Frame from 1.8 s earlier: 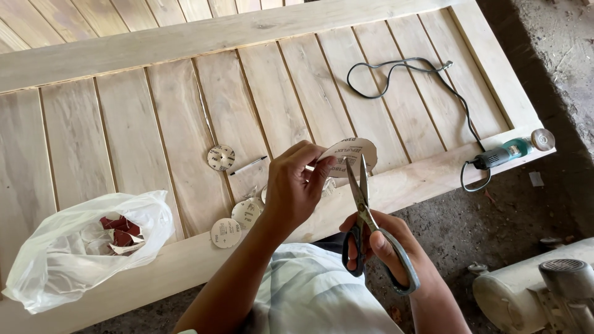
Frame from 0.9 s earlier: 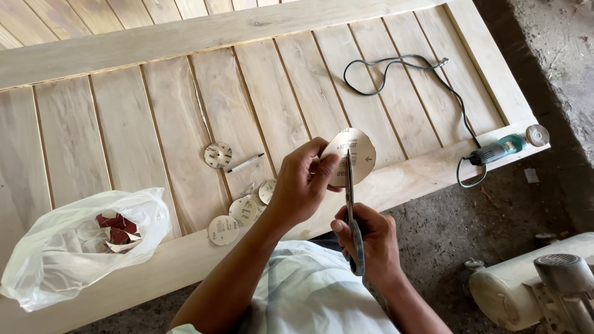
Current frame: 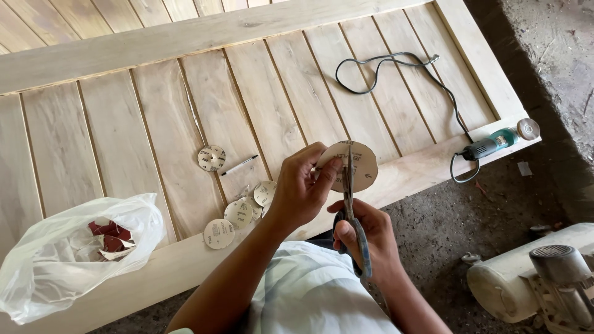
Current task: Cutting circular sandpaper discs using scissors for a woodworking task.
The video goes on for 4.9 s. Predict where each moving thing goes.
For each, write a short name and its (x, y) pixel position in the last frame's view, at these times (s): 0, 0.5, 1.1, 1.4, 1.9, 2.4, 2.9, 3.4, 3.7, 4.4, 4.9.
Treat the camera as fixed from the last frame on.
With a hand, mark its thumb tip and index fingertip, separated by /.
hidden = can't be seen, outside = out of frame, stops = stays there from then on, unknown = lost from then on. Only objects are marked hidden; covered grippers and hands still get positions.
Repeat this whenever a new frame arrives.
metal scissors with dark handles: (349, 202) (347, 203) (352, 207) (352, 205) (363, 204) (349, 204) (345, 203) (346, 204) (346, 204) (355, 217) (355, 206)
round sandpaper disc: (347, 167) (346, 167) (353, 174) (352, 171) (355, 171) (341, 169) (337, 171) (337, 171) (336, 171) (313, 152) (337, 154)
left hand: (338, 159)/(338, 167) (336, 161)/(337, 167) (342, 167)/(334, 177) (343, 164)/(337, 174) (338, 167)/(336, 172) (325, 164)/(320, 177) (323, 164)/(323, 175) (322, 164)/(324, 175) (324, 164)/(324, 175) (320, 158)/(320, 138) (328, 154)/(328, 153)
right hand: (339, 224)/(329, 214) (328, 224)/(328, 207) (341, 226)/(331, 210) (340, 224)/(332, 204) (387, 229)/(331, 197) (333, 226)/(336, 226) (333, 227)/(342, 237) (333, 228)/(344, 237) (333, 229)/(344, 238) (359, 250)/(344, 249) (364, 220)/(343, 239)

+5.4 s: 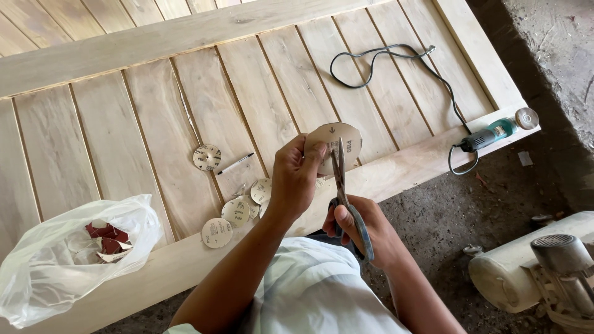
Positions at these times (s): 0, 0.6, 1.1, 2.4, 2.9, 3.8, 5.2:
metal scissors with dark handles: (343, 195) (343, 192) (345, 191) (354, 201) (352, 198) (354, 200) (365, 192)
round sandpaper disc: (333, 148) (339, 156) (342, 156) (347, 165) (347, 166) (344, 165) (355, 160)
left hand: (321, 143)/(330, 150) (329, 150)/(334, 157) (329, 150)/(335, 156) (332, 157)/(327, 170) (331, 158)/(330, 173) (329, 152)/(327, 165) (338, 165)/(337, 169)
right hand: (339, 207)/(330, 224) (331, 204)/(335, 223) (330, 207)/(337, 222) (339, 221)/(349, 226) (340, 222)/(349, 228) (339, 224)/(346, 223) (388, 224)/(342, 215)

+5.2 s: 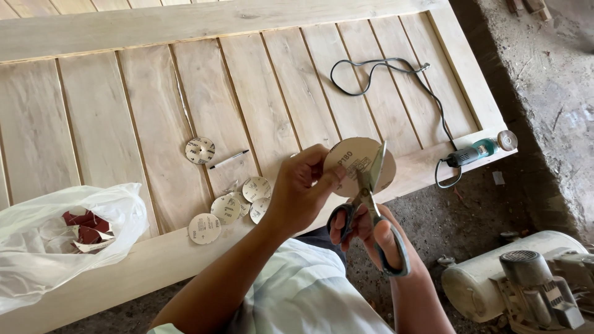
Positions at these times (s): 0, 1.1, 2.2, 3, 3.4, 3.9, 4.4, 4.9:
metal scissors with dark handles: (368, 199) (353, 209) (365, 198) (350, 212) (351, 212) (348, 211) (345, 213) (344, 214)
round sandpaper disc: (359, 167) (349, 176) (362, 170) (350, 174) (350, 177) (348, 177) (340, 171) (323, 157)
left hand: (342, 171)/(341, 175) (343, 168)/(334, 174) (349, 183)/(347, 183) (337, 164)/(322, 175) (338, 164)/(323, 175) (336, 163)/(327, 166) (325, 155)/(320, 166) (313, 150)/(315, 160)
right hand: (391, 231)/(341, 221) (347, 239)/(337, 227) (371, 235)/(336, 225) (335, 237)/(339, 227) (336, 238)/(345, 233) (334, 236)/(343, 237) (338, 241)/(342, 241) (347, 241)/(337, 253)

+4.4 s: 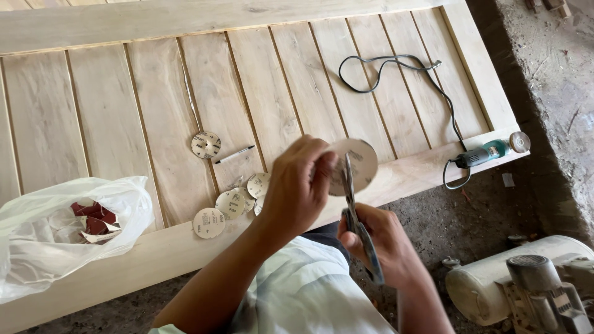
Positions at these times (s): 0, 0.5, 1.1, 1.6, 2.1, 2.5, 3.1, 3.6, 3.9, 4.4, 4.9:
metal scissors with dark handles: (352, 210) (351, 211) (351, 209) (353, 204) (351, 203) (352, 204) (355, 205) (374, 233) (415, 218) (396, 228) (357, 228)
round sandpaper disc: (348, 167) (331, 152) (335, 155) (347, 172) (346, 170) (347, 175) (349, 176) (269, 124) (304, 120) (299, 147) (299, 147)
left hand: (333, 151)/(327, 162) (320, 146)/(322, 156) (328, 151)/(321, 155) (339, 163)/(333, 173) (338, 164)/(328, 180) (339, 169)/(332, 184) (342, 170)/(334, 185) (268, 127)/(260, 122) (302, 123)/(295, 121) (252, 197)/(246, 183) (262, 210)/(264, 204)
right hand: (344, 239)/(349, 238) (354, 239)/(343, 250) (360, 238)/(340, 245) (342, 224)/(339, 224) (342, 231)/(346, 217) (347, 223)/(340, 227) (343, 226)/(347, 232) (387, 263)/(367, 262) (422, 245)/(394, 241) (395, 240)/(384, 253) (352, 239)/(359, 242)

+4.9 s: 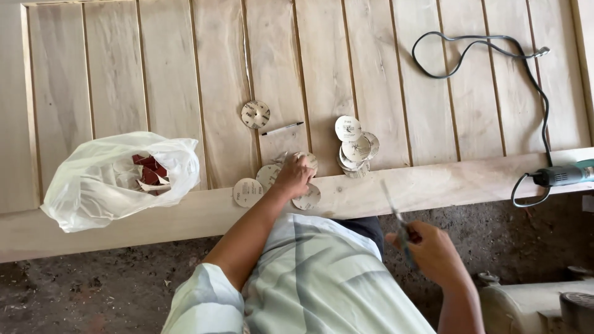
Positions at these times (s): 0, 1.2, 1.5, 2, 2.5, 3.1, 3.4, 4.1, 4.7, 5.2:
metal scissors with dark handles: (402, 226) (367, 219) (390, 208) (409, 198) (420, 196) (426, 188) (425, 187) (448, 171) (425, 165) (433, 161)
round sandpaper disc: (306, 165) (347, 154) (510, 114) hidden hidden hidden hidden hidden hidden hidden
left hand: (303, 185)/(306, 180) (330, 167)/(330, 158) (366, 167)/(369, 149) (397, 142)/(397, 139) (404, 138)/(409, 132) (438, 125)/(452, 115) (451, 116)/(491, 106) (462, 111)/(511, 100) (456, 116)/(491, 103) (429, 112)/(461, 96)
right hand: (395, 237)/(400, 241) (370, 232)/(374, 231) (392, 222)/(396, 220) (413, 223)/(417, 213) (424, 227)/(432, 211) (422, 221)/(436, 210) (430, 210)/(423, 199) (434, 192)/(458, 181) (422, 192)/(423, 182) (432, 182)/(437, 177)

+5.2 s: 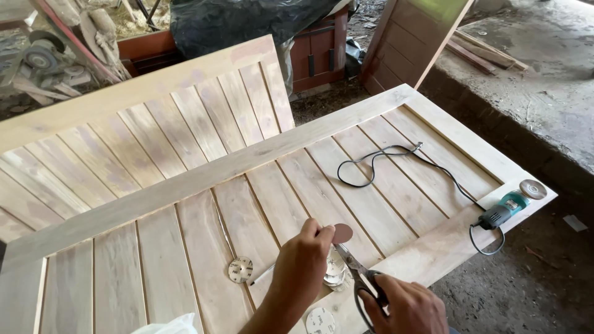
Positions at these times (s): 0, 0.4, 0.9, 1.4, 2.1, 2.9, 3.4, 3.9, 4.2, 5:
metal scissors with dark handles: (357, 272) (355, 283) (354, 301) (354, 287) (346, 290) (352, 295) (352, 296) (356, 292) (357, 291) (353, 296)
round sandpaper disc: (339, 234) (334, 230) (313, 221) (318, 238) (321, 239) (322, 245) (322, 246) (315, 240) (322, 236) (328, 240)
left hand: (320, 244)/(330, 227) (319, 237)/(329, 218) (307, 222)/(312, 217) (310, 235)/(312, 238) (315, 236)/(308, 231) (316, 239)/(305, 232) (314, 240)/(305, 236) (308, 238)/(311, 238) (317, 240)/(320, 241) (320, 238)/(318, 242)
right hand: (364, 289)/(371, 283) (354, 292)/(360, 281) (380, 323)/(367, 305) (375, 308)/(363, 301) (335, 306)/(352, 324) (346, 314)/(361, 331) (347, 321)/(366, 333) (369, 307)/(358, 329) (368, 302)/(360, 330) (357, 304)/outside

